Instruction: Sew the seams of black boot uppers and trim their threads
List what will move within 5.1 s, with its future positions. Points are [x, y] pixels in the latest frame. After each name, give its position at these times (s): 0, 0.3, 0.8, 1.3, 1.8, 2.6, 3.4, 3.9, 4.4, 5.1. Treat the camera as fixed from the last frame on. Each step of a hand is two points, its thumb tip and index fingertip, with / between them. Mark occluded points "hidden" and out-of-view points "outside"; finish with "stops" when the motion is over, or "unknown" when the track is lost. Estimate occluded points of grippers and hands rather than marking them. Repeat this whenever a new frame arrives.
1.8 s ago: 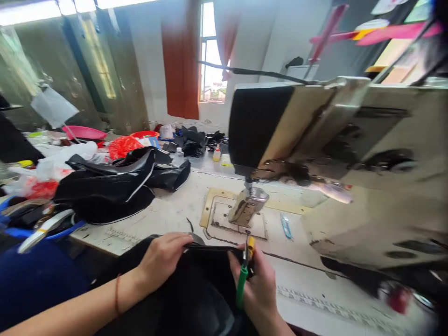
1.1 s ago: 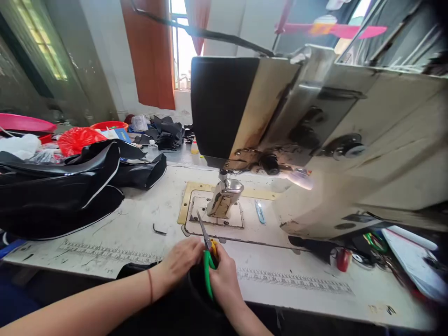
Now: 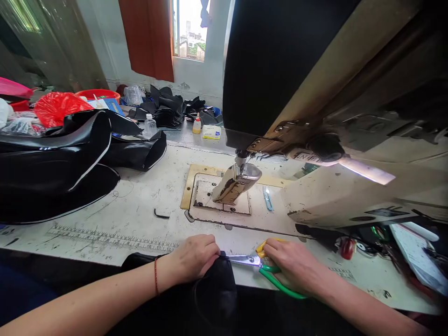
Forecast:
scissors with green and yellow handles: [260, 263] [251, 259] [242, 261] [226, 255] [220, 255] [227, 251] [190, 260] [241, 295] [260, 276] [268, 263]
black leather boot upper: [206, 297] [206, 296] [201, 293] [184, 294] [175, 296] [175, 271] [170, 179] [196, 221] stops
thin black strip of trimming: hidden hidden [219, 249] [203, 234] [195, 233] [185, 211] hidden hidden hidden hidden
left hand: [215, 253]/[216, 258] [215, 251]/[219, 258] [216, 245]/[218, 251] [212, 227]/[208, 231] [203, 219]/[203, 221] [187, 198]/[183, 198] [151, 218]/[147, 232] [223, 256]/[226, 264] [225, 270]/[225, 257] [227, 255]/[226, 258]
right hand: [268, 260]/[268, 261] [261, 259]/[258, 257] [252, 261]/[249, 257] [235, 256]/[234, 252] [237, 255]/[228, 252] [211, 271]/[209, 267] [201, 237]/[192, 245] [242, 272]/[244, 283] [266, 266]/[266, 275] [278, 266]/[276, 261]

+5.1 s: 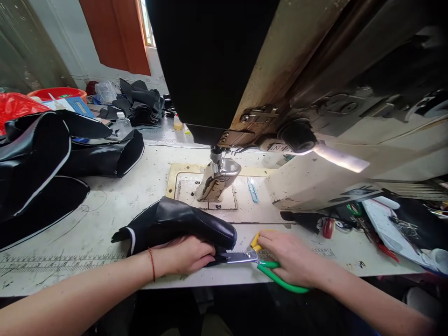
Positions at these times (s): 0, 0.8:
scissors with green and yellow handles: [256, 259] [242, 257]
right hand: [266, 260]/[263, 255] [248, 255]/[251, 250]

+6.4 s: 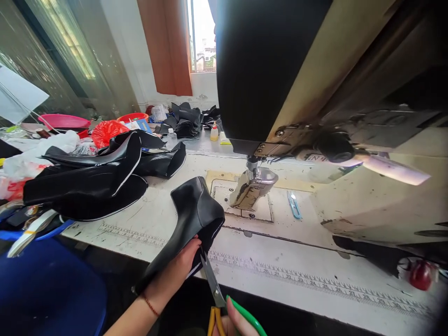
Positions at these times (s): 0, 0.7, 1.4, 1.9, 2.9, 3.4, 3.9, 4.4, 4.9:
scissors with green and yellow handles: [221, 304] [216, 293] [208, 282] [204, 279] [198, 275] [219, 294] [228, 281] [230, 277] [234, 285]
left hand: [196, 246]/[201, 242] [192, 252]/[201, 244] [191, 251]/[196, 249] [185, 246]/[186, 247] [180, 247]/[178, 250] [193, 237]/[197, 235] [192, 246]/[201, 241] [193, 249]/[198, 242] [190, 249]/[196, 242]
right hand: [226, 293]/outside [226, 279]/outside [212, 264]/[201, 309] [212, 260]/[197, 300] [207, 256]/[189, 281] [220, 275]/[211, 335] [218, 266]/[227, 314] [218, 265]/[233, 312] [226, 266]/[234, 327]

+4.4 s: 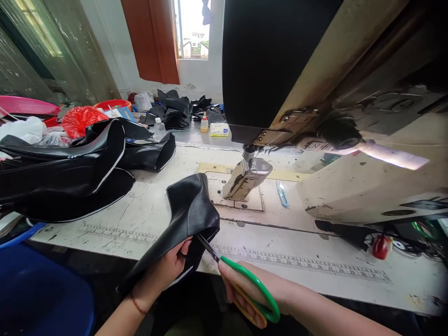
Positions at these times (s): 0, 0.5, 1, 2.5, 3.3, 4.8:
scissors with green and yellow handles: [227, 268] [230, 275] [229, 276] [238, 252] [237, 266] hidden
black leather boot upper: [182, 221] [181, 220] [181, 219] [183, 223] [183, 224] outside
left hand: [187, 244]/[192, 236] [184, 243]/[191, 236] [182, 243]/[188, 240] [190, 239]/[196, 233] [185, 241]/[193, 234] outside
right hand: [215, 257]/[231, 300] [221, 257]/[232, 315] [227, 257]/[233, 324] [221, 247]/[251, 280] [226, 246]/[248, 295] unknown

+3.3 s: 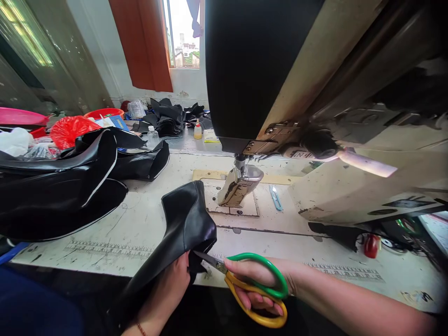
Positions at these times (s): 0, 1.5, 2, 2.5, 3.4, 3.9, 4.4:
scissors with green and yellow handles: [234, 276] hidden hidden hidden [289, 253] [266, 263] [292, 281]
black leather boot upper: [178, 235] outside outside hidden hidden hidden hidden
black leather boot upper: [56, 185] [56, 185] [56, 185] [165, 255] [219, 291] [220, 296] [227, 303]
left hand: [181, 253]/[190, 244] outside [66, 195]/[49, 178] [130, 232]/[124, 255] [185, 253]/[181, 271] [246, 269]/[241, 267] [241, 266]/[242, 273]

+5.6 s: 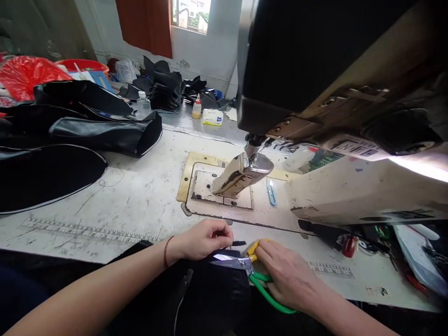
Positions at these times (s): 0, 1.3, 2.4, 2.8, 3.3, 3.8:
scissors with green and yellow handles: [251, 265] [223, 254] [255, 285] [237, 312] [252, 274] [282, 262]
black leather boot upper: [203, 294] [166, 301] [141, 308] [178, 248] [177, 241] [174, 241]
thin black strip of trimming: [234, 244] [207, 215] hidden hidden hidden hidden
left hand: [233, 244]/[230, 247] [209, 199]/[209, 205] unknown
right hand: [268, 271]/[260, 266] [249, 257]/[232, 252] [211, 297]/[215, 295] [240, 285]/[240, 289] [253, 266]/[255, 273] [297, 259]/[291, 257]

